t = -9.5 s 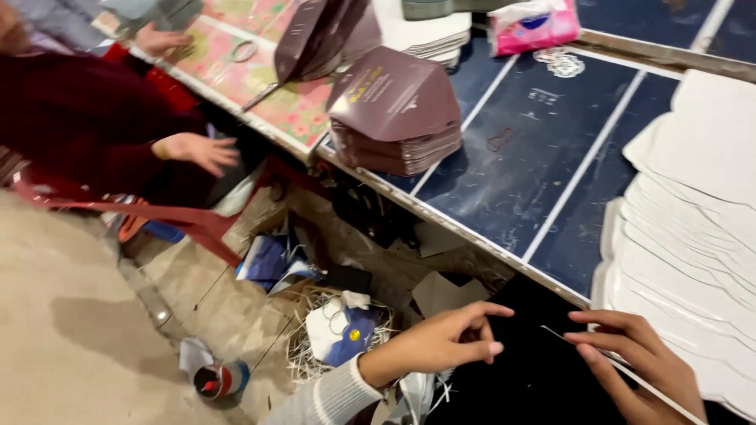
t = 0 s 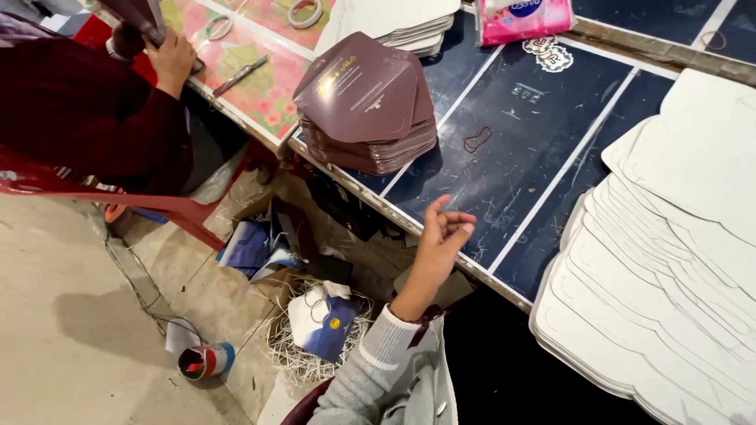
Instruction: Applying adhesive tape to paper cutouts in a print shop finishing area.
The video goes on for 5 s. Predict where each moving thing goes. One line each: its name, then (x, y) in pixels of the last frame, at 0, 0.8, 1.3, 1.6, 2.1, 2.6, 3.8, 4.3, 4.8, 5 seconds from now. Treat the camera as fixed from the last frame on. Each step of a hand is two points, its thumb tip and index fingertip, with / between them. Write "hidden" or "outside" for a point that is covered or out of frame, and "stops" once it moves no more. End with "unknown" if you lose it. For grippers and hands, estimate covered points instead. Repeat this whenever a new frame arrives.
thin white tape roll: hidden (680, 400) (720, 407) (730, 416) outside (666, 419) outside outside outside outside
fanned stack of white paper cutouts: (667, 248) (667, 248) (667, 248) (667, 248) (667, 248) (667, 248) (667, 248) (707, 251) (731, 242) (705, 249)
left hand: (470, 229)/(447, 196) (581, 347)/(640, 324) (615, 347)/(644, 307) (601, 357)/(632, 360) (534, 341)/(566, 326) (589, 326)/(584, 320) (585, 335)/(576, 322) (661, 397)/(666, 338) (659, 304)/(713, 295) (646, 335)/(692, 297)

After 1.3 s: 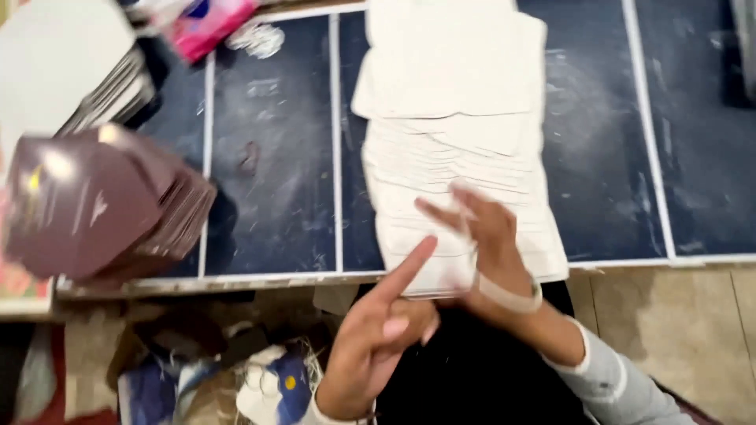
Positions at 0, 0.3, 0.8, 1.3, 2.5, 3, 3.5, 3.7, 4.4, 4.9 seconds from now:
thin white tape roll: (508, 293) (526, 280) (526, 300) (512, 291) (561, 280) (566, 285) (578, 267) (562, 263) (564, 300) (501, 291)
fanned stack of white paper cutouts: (458, 142) (458, 142) (458, 142) (458, 142) (458, 142) (462, 141) (467, 127) (463, 138) (462, 144) (462, 144)
left hand: (409, 318)/(429, 241) (407, 333)/(445, 294) (409, 295)/(418, 268) (430, 258)/(424, 257) (435, 264)/(422, 260) (503, 273)/(481, 226) (456, 209)/(480, 178) (471, 231)/(477, 182) (488, 236)/(472, 187) (428, 260)/(420, 223)
right hand: (450, 295)/(454, 199) (492, 251)/(462, 218) (459, 273)/(464, 269) (445, 264)/(453, 263) (498, 249)/(513, 250) (501, 246)/(517, 245) (509, 223)/(514, 217) (503, 231)/(507, 225) (515, 251)/(518, 250) (441, 265)/(447, 264)

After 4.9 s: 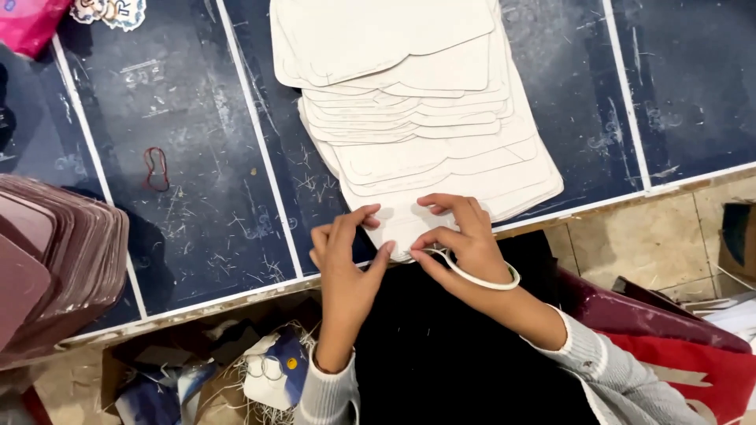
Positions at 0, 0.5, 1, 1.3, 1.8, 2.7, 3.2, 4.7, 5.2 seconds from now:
thin white tape roll: (481, 269) (487, 270) (538, 239) (537, 247) (567, 245) (530, 239) (529, 245) (622, 144) (614, 146)
fanned stack of white paper cutouts: (408, 112) (408, 112) (408, 112) (411, 95) (405, 86) (415, 77) stops
left hand: (397, 248)/(380, 209) (408, 249)/(375, 204) (404, 246)/(381, 207) (460, 220)/(451, 183) (428, 165)/(438, 185) (449, 201)/(428, 157) (450, 200)/(426, 157) unknown
right hand: (412, 252)/(418, 250) (423, 238)/(431, 243) (475, 216)/(484, 218) (476, 216)/(483, 214) (500, 182)/(509, 184) (465, 206)/(467, 194) (465, 207)/(467, 203) (591, 108)/(594, 104) unknown

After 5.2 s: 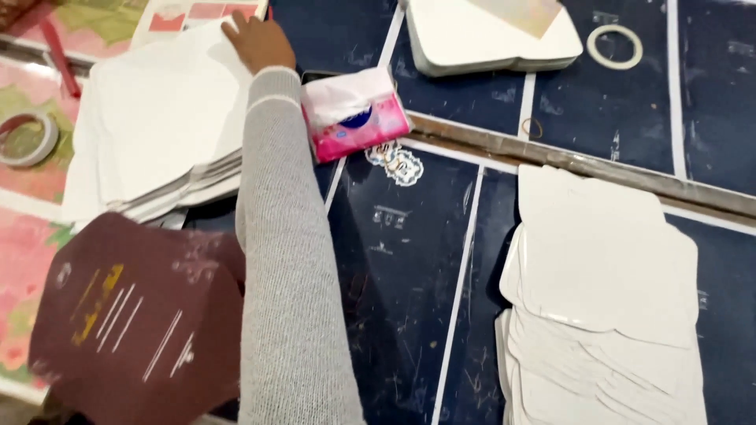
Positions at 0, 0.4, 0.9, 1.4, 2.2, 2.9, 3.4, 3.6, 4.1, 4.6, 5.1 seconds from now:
left hand: (270, 34)/(270, 33) (275, 42)/(265, 34) (521, 143)/(532, 144) outside outside outside outside outside outside outside/(444, 424) outside

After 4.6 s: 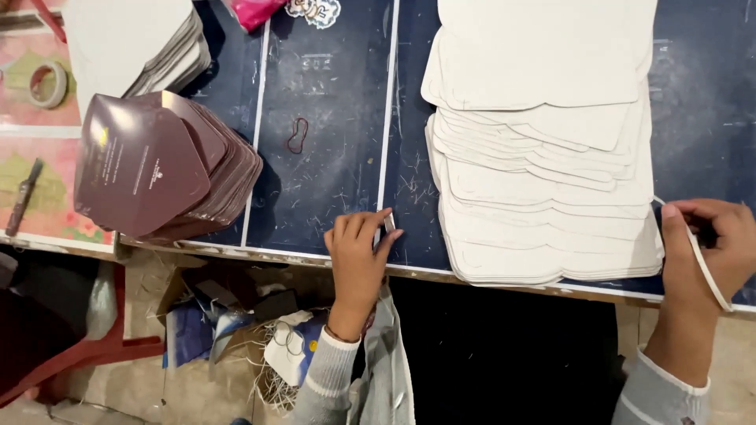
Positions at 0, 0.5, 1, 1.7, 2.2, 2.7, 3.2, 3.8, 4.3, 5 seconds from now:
thin white tape roll: (708, 269) (703, 273) (708, 277) (706, 271) (646, 316) (556, 315) (608, 320) (620, 308) (654, 306) (608, 333)
small metal blade: (390, 222) (388, 225) (402, 224) (423, 223) (473, 220) (467, 216) (469, 214) (520, 215) (574, 170) (548, 239)
fanned stack of white paper cutouts: (543, 136) (543, 136) (543, 136) (543, 136) (543, 136) (543, 136) (543, 136) (543, 136) (543, 133) (530, 145)
left hand: (401, 232)/(391, 212) (383, 239)/(372, 217) (428, 248)/(386, 219) (426, 250)/(424, 219) (477, 258)/(474, 215) (479, 263)/(467, 210) (485, 269)/(469, 208) (531, 265)/(522, 211) (528, 186)/(577, 166) (515, 261)/(550, 240)
right hand: (671, 203)/(677, 205) (666, 207)/(673, 209) (673, 212)/(674, 209) (666, 203)/(672, 209) (598, 250)/(599, 249) (494, 273)/(501, 273) (539, 268)/(545, 258) (563, 263)/(571, 268) (584, 237)/(593, 232) (559, 269)/(563, 266)

